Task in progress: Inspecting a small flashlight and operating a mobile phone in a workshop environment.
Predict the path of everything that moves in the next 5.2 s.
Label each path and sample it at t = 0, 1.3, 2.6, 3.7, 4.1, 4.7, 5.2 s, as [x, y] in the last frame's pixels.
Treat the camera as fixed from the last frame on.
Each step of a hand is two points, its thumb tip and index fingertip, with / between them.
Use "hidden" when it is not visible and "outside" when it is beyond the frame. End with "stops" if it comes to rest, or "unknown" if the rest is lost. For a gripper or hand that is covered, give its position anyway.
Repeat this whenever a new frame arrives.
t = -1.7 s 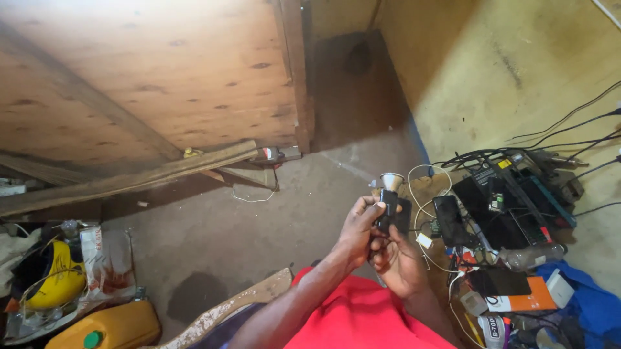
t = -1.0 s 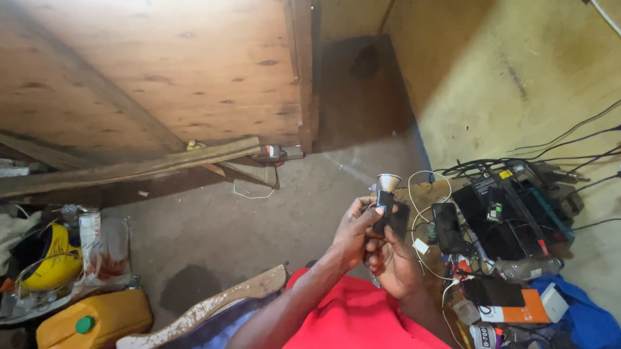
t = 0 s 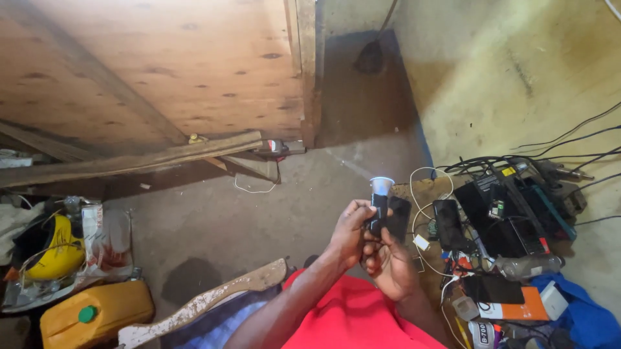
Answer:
small black flashlight with cone reflector: [379, 205] [385, 203] [381, 205] [381, 207] [383, 209] [391, 206] [395, 205]
left hand: [373, 211]/[370, 211] [381, 208]/[376, 206] [376, 212]/[373, 210] [376, 215]/[372, 213] [378, 216]/[373, 215] [386, 214]/[382, 211] [390, 216]/[389, 210]

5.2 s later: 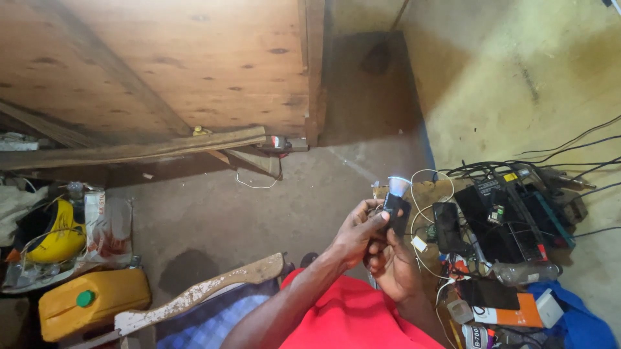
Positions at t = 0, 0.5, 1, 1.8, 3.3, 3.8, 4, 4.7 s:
small black flashlight with cone reflector: [393, 203] [388, 206] [393, 207] [388, 208] [402, 236] [420, 272] [417, 272] [403, 248]
left hand: [387, 213]/[387, 207] [382, 213]/[375, 214] [387, 216]/[385, 213] [384, 214]/[376, 214] [391, 259]/[397, 227] [402, 303]/[416, 263] [401, 298]/[416, 260] [395, 281]/[400, 244]
right hand: [391, 230]/[375, 235] [391, 232]/[372, 235] [395, 233]/[374, 236] [392, 235]/[373, 237] [396, 267]/[380, 267] [411, 275]/[400, 278] [403, 281]/[394, 285] [398, 279]/[385, 282]

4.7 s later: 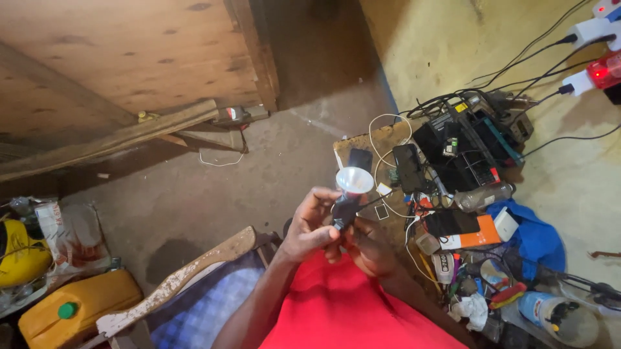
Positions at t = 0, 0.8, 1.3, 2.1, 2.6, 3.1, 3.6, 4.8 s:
small black flashlight with cone reflector: [348, 200] [346, 183] [346, 185] [354, 181] [355, 183] [350, 183] [350, 184] [341, 189]
left hand: [339, 235]/[343, 196] [338, 199]/[338, 182] [340, 200]/[341, 186] [352, 202]/[346, 180] [348, 194]/[349, 178] [347, 198]/[344, 183] [347, 204]/[343, 184] [337, 202]/[336, 189]
right hand: [349, 231]/[338, 236] [351, 213]/[339, 221] [354, 213]/[336, 220] [357, 212]/[345, 218] [359, 209]/[342, 218] [357, 210]/[338, 219] [357, 211]/[341, 219] [348, 213]/[335, 223]

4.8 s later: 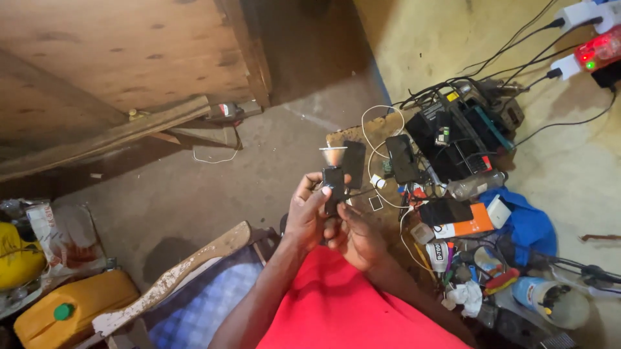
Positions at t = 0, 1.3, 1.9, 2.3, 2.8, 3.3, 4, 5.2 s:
small black flashlight with cone reflector: [334, 178] [345, 198] [342, 199] [335, 199] [340, 208] stops
black charging cable: [361, 193] [361, 193] [361, 193] [361, 193] [361, 193] [370, 241] [365, 234] [359, 239]
left hand: [329, 191]/[329, 178] [343, 211]/[340, 196] [340, 208]/[341, 189] [325, 202]/[335, 180] [331, 213]/[342, 189] [331, 210]/[341, 190] [310, 194]/[340, 187] [352, 226]/[343, 193]
right hand: [341, 202]/[329, 213] [350, 220]/[334, 232] [344, 226]/[334, 235] [352, 246]/[342, 248] [381, 257]/[388, 238] [359, 244]/[365, 231] [357, 236]/[360, 225] [351, 240]/[356, 231]

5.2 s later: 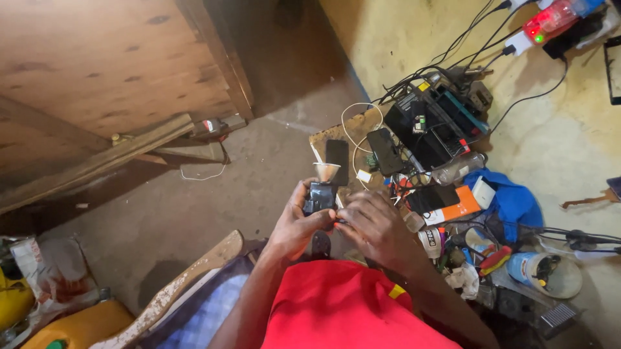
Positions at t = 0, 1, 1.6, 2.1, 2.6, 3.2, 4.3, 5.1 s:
small black flashlight with cone reflector: [323, 192] [323, 193] [306, 186] [271, 190] [274, 189] [279, 183] [316, 216] [292, 221]
black charging cable: [341, 220] [341, 223] [347, 215] [366, 204] [368, 203] [404, 205] hidden hidden
left hand: [335, 212]/[324, 182] [339, 214]/[327, 182] [324, 205]/[309, 176] [275, 202]/[268, 173] [263, 197]/[281, 167] [268, 188]/[292, 175] [325, 223]/[322, 216] [304, 229]/[297, 218]
right hand: [335, 224]/[338, 215] [337, 224]/[340, 217] [344, 215]/[347, 208] [367, 203]/[369, 195] [372, 203]/[371, 194] [399, 207]/[403, 199] [453, 156]/[455, 148] [440, 158]/[457, 143]

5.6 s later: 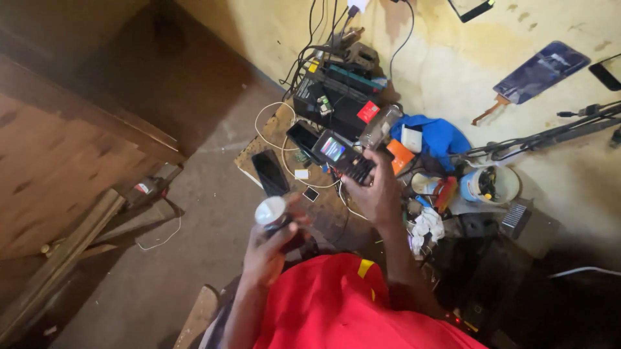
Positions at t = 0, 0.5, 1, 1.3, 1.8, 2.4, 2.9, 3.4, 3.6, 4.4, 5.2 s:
small black flashlight with cone reflector: [277, 220] [286, 192] [277, 197] [280, 196] [255, 194] [255, 207] [241, 218] [241, 224] [232, 227] [203, 250] [207, 258]
black keypad mobile phone: [343, 157] [310, 187] [294, 181] [300, 181] [274, 184] [263, 202] [262, 218] [260, 223] [255, 228] [239, 242] [249, 244]
black charging cable: hidden hidden [333, 198] [324, 199] [322, 197] [331, 207] hidden hidden hidden [321, 219] [328, 223]
left hand: [297, 226]/[297, 197] [312, 198]/[312, 179] [278, 185]/[288, 165] [281, 185]/[292, 164] [277, 190]/[272, 168] [275, 205]/[268, 185] [264, 214]/[262, 196] [264, 220]/[263, 201] [257, 223]/[256, 204] [224, 238]/[230, 225] [226, 249]/[230, 231]
right hand: [345, 179]/[366, 152] [322, 205]/[338, 178] [337, 202]/[336, 192] [327, 204]/[326, 193] [321, 200]/[319, 194] [308, 216]/[319, 169] [304, 220]/[306, 181] [306, 223]/[305, 184] [305, 224]/[304, 183] [298, 219]/[296, 200] [308, 228]/[304, 204]

